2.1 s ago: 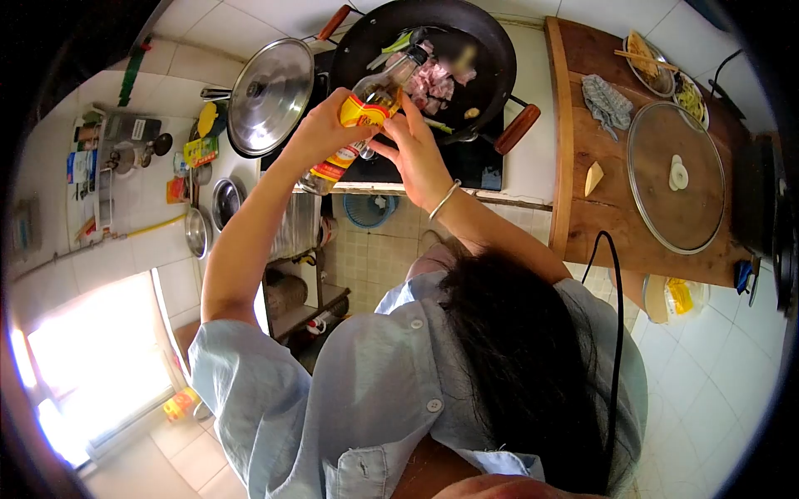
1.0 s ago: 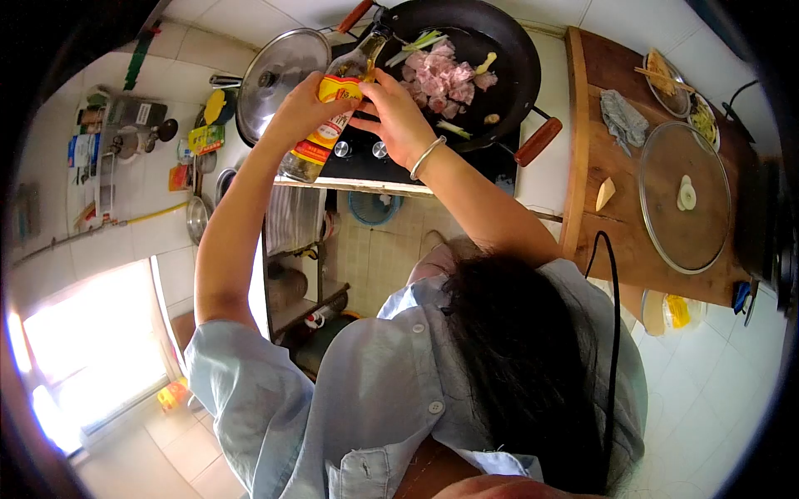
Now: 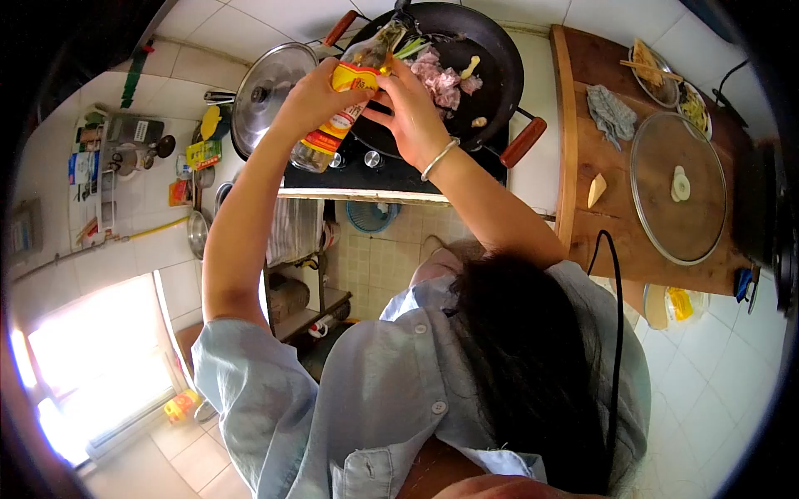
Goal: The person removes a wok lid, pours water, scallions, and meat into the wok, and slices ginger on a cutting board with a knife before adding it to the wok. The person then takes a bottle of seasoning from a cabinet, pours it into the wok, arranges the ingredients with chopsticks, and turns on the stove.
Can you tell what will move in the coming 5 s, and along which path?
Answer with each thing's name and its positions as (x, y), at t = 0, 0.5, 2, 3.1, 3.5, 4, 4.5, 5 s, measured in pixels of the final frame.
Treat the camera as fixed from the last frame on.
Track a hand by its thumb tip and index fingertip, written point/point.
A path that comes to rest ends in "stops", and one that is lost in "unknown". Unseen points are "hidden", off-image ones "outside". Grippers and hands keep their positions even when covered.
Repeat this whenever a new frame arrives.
clear cooking wine bottle with yellow label and black cap: (351, 87) (322, 135) (359, 131) (380, 215) (514, 232) (554, 191) (553, 176) (572, 203)
left hand: (366, 93)/(343, 76) (337, 143)/(315, 123) (373, 135)/(357, 119) (415, 221)/(385, 185) (526, 249)/(509, 218) (564, 206)/(548, 180) (561, 193)/(544, 163) (571, 204)/(553, 165)
right hand: (379, 77)/(377, 56) (347, 131)/(348, 107) (370, 134)/(375, 86) (399, 229)/(402, 179) (526, 257)/(539, 215) (563, 206)/(571, 174) (561, 192)/(569, 162) (583, 188)/(582, 155)

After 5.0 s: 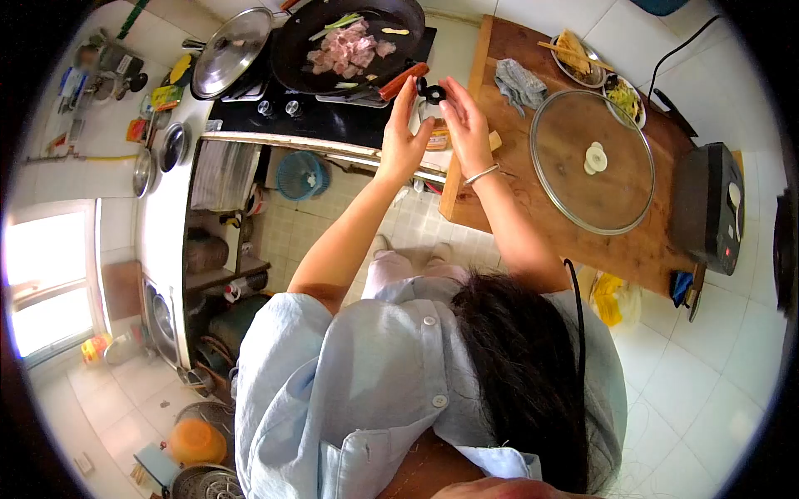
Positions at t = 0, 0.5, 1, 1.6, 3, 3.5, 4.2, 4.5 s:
clear cooking wine bottle with yellow label and black cap: (433, 120) (438, 130) (435, 128) (436, 117) (328, 160) (331, 137) (340, 110) (338, 107)
left hand: (432, 121)/(411, 81) (433, 104)/(437, 83) (438, 106)/(431, 81) (442, 139)/(426, 115) (334, 171)/(323, 169) (339, 144)/(327, 140) (348, 115)/(343, 109) (342, 116)/(343, 111)
right hand: (443, 104)/(447, 79) (441, 86)/(435, 77) (440, 89)/(437, 78) (443, 137)/(444, 114) (333, 168)/(337, 161) (334, 143)/(339, 141) (346, 124)/(339, 123) (345, 119)/(337, 117)

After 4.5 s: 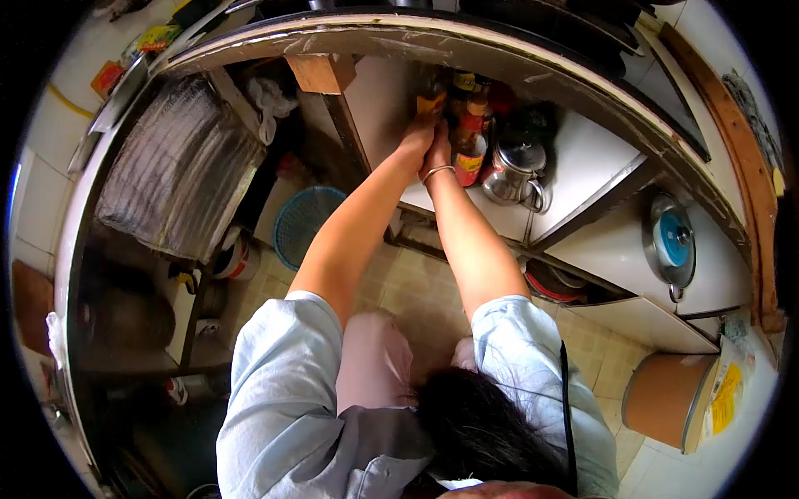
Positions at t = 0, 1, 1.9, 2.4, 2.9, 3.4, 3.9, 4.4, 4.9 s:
sauce bottle with red label and red neck: (469, 146) (469, 146) (441, 116) (437, 104) (434, 106) hidden hidden hidden hidden
dark bottle with orange-yellow label: hidden (482, 119) (474, 123) (464, 113) (464, 112) hidden hidden hidden hidden
left hand: (435, 119)/(431, 117) (461, 91)/(469, 91) (446, 131)/(432, 123) (438, 118)/(424, 106) (436, 153)/(421, 141) (309, 73)/(293, 58) unknown
right hand: (445, 120)/(422, 120) (450, 187)/(452, 183) (456, 156)/(475, 147) (448, 142)/(459, 134) (466, 149)/(456, 147) (616, 59)/(518, 50) unknown

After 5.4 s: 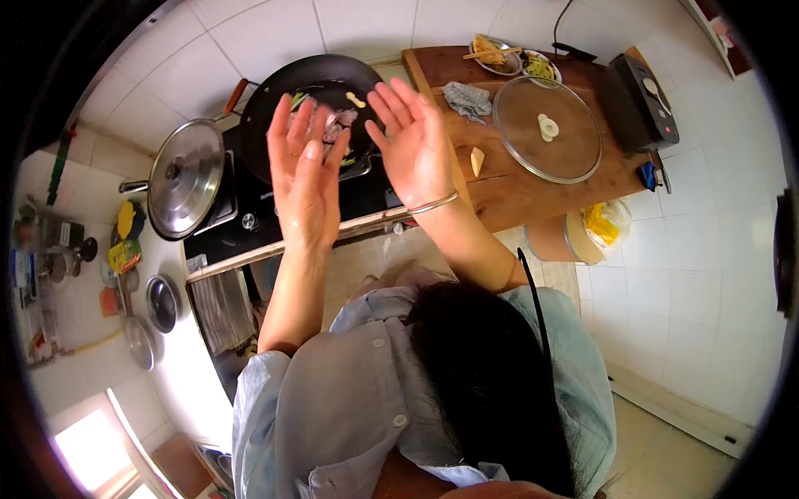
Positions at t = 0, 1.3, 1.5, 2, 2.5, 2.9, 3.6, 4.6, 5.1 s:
pair of wooden chopsticks: (492, 52) (496, 54) (495, 55) (502, 27) (345, 61) (319, 107) (316, 109) (325, 125) (284, 124)
pile of raw meat pieces: (337, 124) (337, 124) (337, 124) (337, 124) (337, 124) (337, 124) (290, 135) (298, 140) (287, 153)
left hand: (314, 138)/(286, 100) (497, 54)/(494, 50) (498, 54)/(494, 50) (492, 31)/(488, 29) (342, 77)/(332, 70) (319, 122)/(306, 112) (324, 120)/(302, 109) (344, 137)/(318, 123) (301, 134)/(281, 119)
right hand: (426, 96)/(396, 80) (505, 51)/(503, 51) (505, 52)/(500, 51) (507, 21)/(506, 24) (337, 56)/(336, 58) (309, 107)/(308, 108) (311, 107)/(308, 107) (323, 117)/(320, 121) (282, 116)/(280, 122)

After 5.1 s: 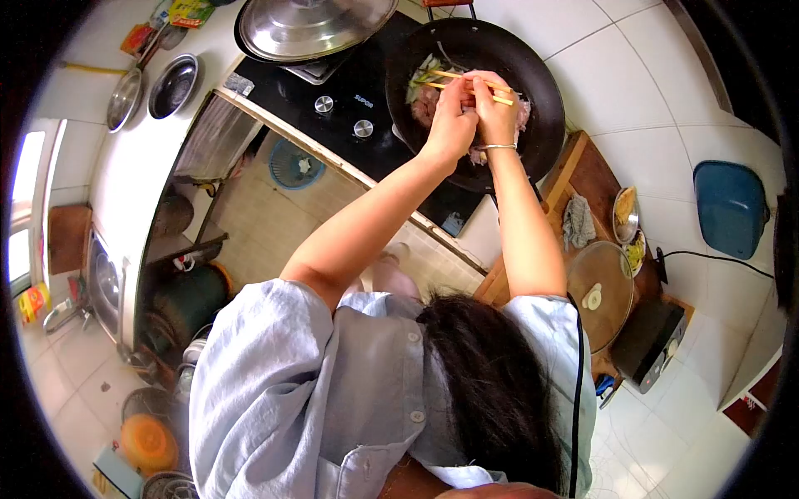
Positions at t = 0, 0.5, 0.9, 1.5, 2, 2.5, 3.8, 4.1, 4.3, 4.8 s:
pair of wooden chopsticks: (471, 86) (491, 77) (532, 125) (523, 143) (536, 149) (478, 138) (349, 87) (175, 99) (137, 98) (157, 78)
pile of raw meat pieces: (437, 106) (442, 102) (464, 110) (475, 113) stops
left hand: (474, 116)/(473, 79) (498, 103)/(500, 73) (527, 155)/(525, 120) (532, 163)/(531, 144) (514, 140)/(527, 137) (481, 124)/(498, 133) (359, 140)/(345, 115) (185, 130)/(178, 123) (142, 122)/(140, 116) (162, 93)/(161, 89)
right hand: (477, 78)/(468, 79) (503, 72)/(493, 71) (546, 119)/(537, 117) (532, 137)/(525, 135) (539, 147)/(539, 143) (477, 170)/(474, 161) (353, 86)/(348, 87) (190, 92)/(194, 96) (153, 94)/(153, 95) (168, 79)/(177, 75)

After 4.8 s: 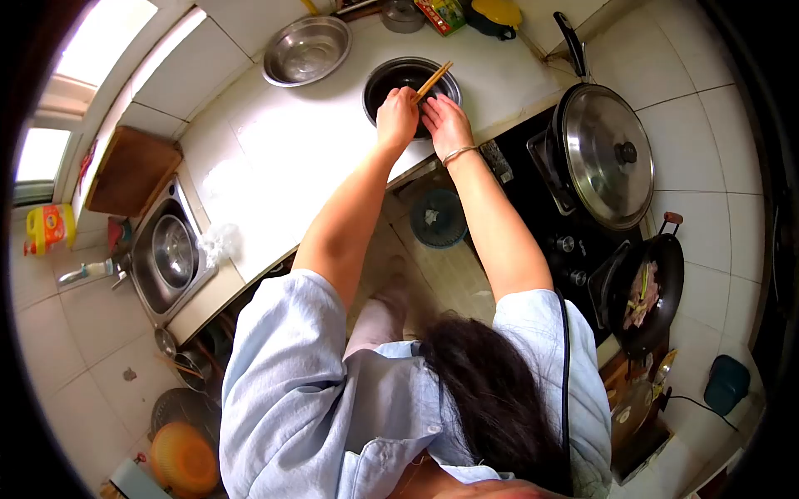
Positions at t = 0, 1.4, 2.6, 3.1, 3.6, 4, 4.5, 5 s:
pair of wooden chopsticks: (428, 85) (428, 140) stops
left hand: (412, 102)/(413, 96) (535, 368)/(550, 365) outside unknown
right hand: (440, 99)/(437, 94) (546, 234)/(538, 226) outside outside unknown

